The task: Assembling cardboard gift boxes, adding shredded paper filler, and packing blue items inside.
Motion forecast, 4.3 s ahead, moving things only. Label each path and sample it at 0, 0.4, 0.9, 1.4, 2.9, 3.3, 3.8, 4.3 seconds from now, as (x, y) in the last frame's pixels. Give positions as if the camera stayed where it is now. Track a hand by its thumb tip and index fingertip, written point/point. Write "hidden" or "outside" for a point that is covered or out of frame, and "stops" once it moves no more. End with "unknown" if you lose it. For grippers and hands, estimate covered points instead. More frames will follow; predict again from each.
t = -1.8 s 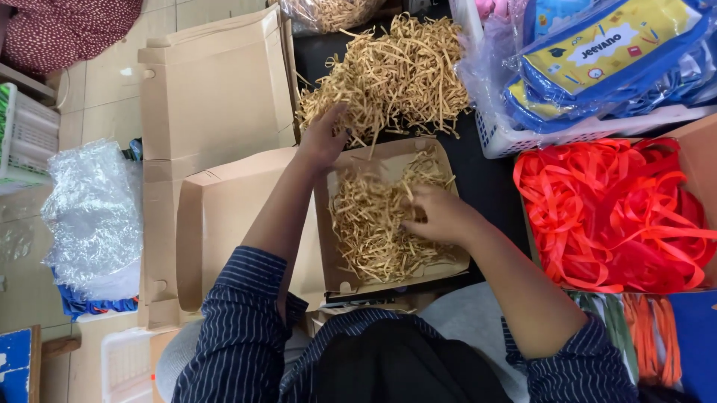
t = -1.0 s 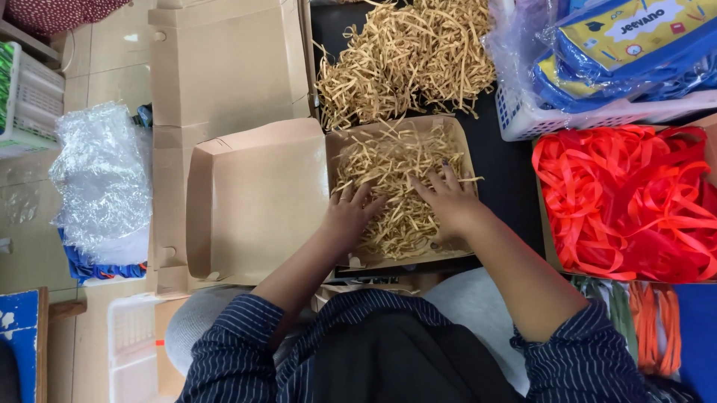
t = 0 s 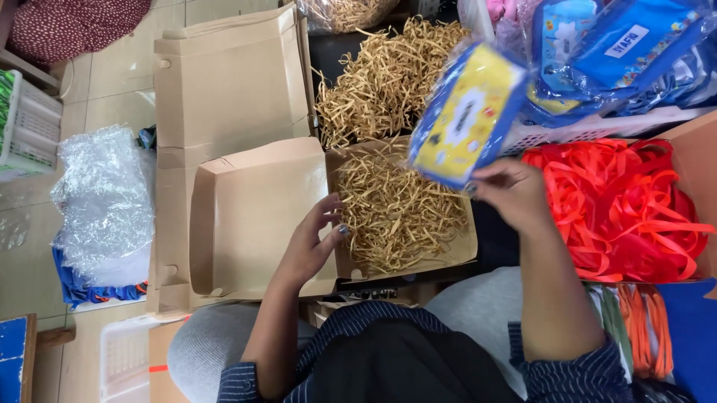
yellow and blue pencil case labeled Jeevano: (466, 114) (367, 209) (365, 214) (369, 217) (359, 220) (360, 210) (361, 200) (371, 211)
blue pencil case labeled Syafiq: (633, 45) (633, 45) (633, 45) (633, 45) (406, 215) stops
left hand: (345, 228)/(338, 197) (357, 243)/(344, 207) (378, 262)/(368, 214) (379, 261)/(369, 213) (374, 245)/(371, 198) (410, 244)/(393, 175) (401, 241)/(391, 179) (408, 249)/(388, 179)
right hand: (468, 188)/(474, 174) (403, 249)/(398, 238) (385, 241)/(381, 207) (514, 126)/(552, 93) (440, 259)/(435, 253) (400, 207)/(396, 172) (395, 213)/(394, 179) (507, 87)/(574, 35)

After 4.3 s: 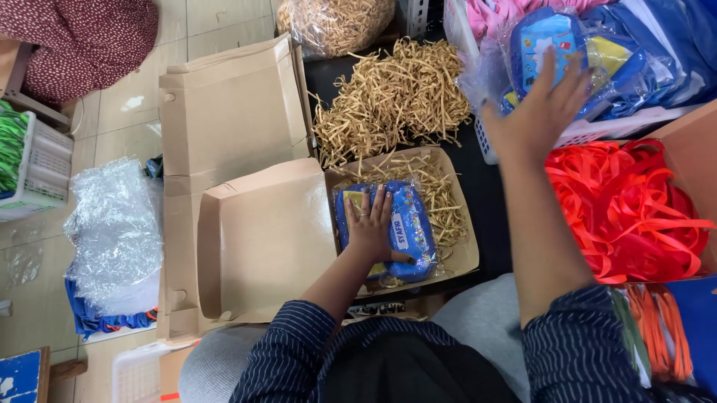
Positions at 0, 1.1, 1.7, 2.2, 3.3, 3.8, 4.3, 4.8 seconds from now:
blue pencil case labeled Syafiq: (406, 232) (393, 240) stops
light blue patterned pencil case: (549, 52) (435, 217) (439, 222) (426, 229) stops
yellow and blue pencil case labeled Kenzie: (594, 69) (594, 69) (594, 69) (534, 105) (388, 187) (390, 188) (382, 191) (374, 190)
left hand: (410, 262)/(386, 195) (430, 225)/(430, 181) (428, 225)/(426, 183) (374, 203)/(365, 176) (385, 223)/(369, 186) (399, 188)/(386, 160) (352, 148)/(341, 134) (336, 145)/(338, 130)
right hand: (492, 101)/(550, 50) (419, 258)/(434, 230) (435, 235)/(434, 229) (525, 136)/(521, 124) (393, 202)/(391, 176) (394, 207)/(396, 178) (393, 208)/(393, 177) (378, 176)/(388, 144)

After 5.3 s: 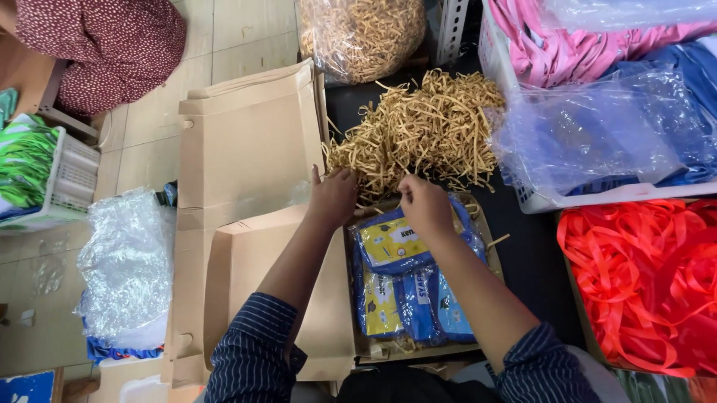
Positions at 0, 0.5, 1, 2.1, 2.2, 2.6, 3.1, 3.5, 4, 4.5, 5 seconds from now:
brown cardboard gift box with hinged lid: (350, 282) (350, 282) (350, 282) (350, 282) (350, 282) (350, 282) (350, 282) (350, 282) (350, 282) (353, 273) (355, 263)
yellow and blue pencil case labeled Kenzie: (406, 236) (412, 238) (414, 237) (423, 227) stops
left hand: (352, 192)/(353, 178) (363, 197)/(360, 178) (350, 189)/(355, 192) (379, 210)/(371, 210) (381, 213)/(380, 214) (365, 199)/(375, 185) (371, 177)/(374, 169) (362, 174)/(361, 170) (293, 251)/(293, 233) (241, 338)/(229, 333) (202, 333)/(207, 320)
right hand: (406, 196)/(402, 191) (430, 214)/(425, 212) (439, 214)/(430, 212) (465, 178)/(462, 158) (448, 185)/(440, 154) (456, 189)/(440, 165) (468, 215)/(457, 196) (511, 251)/(500, 235) (498, 239)/(493, 235) (519, 232)/(503, 221) (477, 249)/(490, 227)

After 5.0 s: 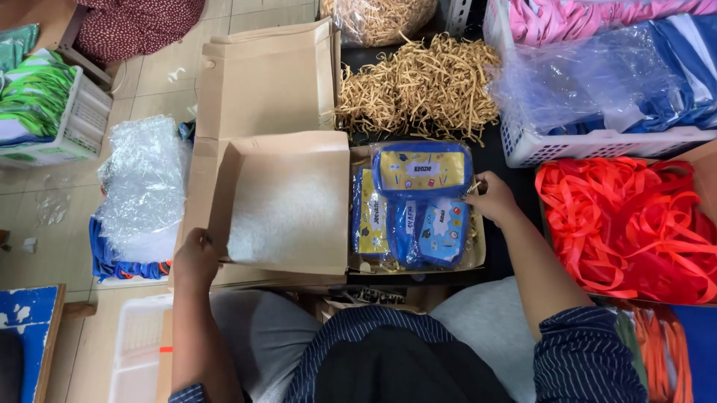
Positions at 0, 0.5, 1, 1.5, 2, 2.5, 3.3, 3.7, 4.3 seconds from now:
brown cardboard gift box with hinged lid: (350, 207) (353, 190) (417, 196) (415, 198) (415, 195) (413, 193) (411, 189) (412, 188) (403, 192)
left hand: (206, 245)/(210, 237) (258, 178)/(233, 147) (464, 287)/(484, 232) (392, 281)/(404, 221) (386, 263)/(387, 225) (388, 266)/(388, 223) (392, 269)/(385, 219) (389, 263)/(388, 223) (385, 261)/(389, 222)
right hand: (462, 197)/(475, 181) (470, 211)/(477, 177) (522, 167)/(486, 175) (488, 194)/(478, 179) (485, 191)/(485, 181) (495, 179)/(486, 180) (482, 217)/(474, 228) (464, 251)/(485, 238) (457, 222)/(469, 205)

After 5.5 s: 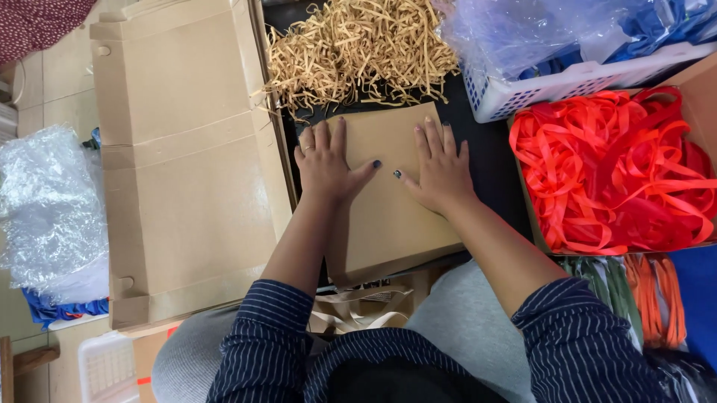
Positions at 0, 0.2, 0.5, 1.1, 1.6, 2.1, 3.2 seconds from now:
left hand: (375, 165)/(340, 119) (374, 155)/(340, 137) (374, 151)/(339, 137) (371, 147)/(340, 132) (361, 190)/(349, 157) (383, 265)/(376, 206) (380, 268)/(374, 211)
right hand: (403, 174)/(420, 130) (399, 182)/(417, 131) (391, 285)/(355, 221) (373, 257)/(344, 232) (382, 242)/(377, 192) (384, 179)/(396, 135) (317, 149)/(335, 145)

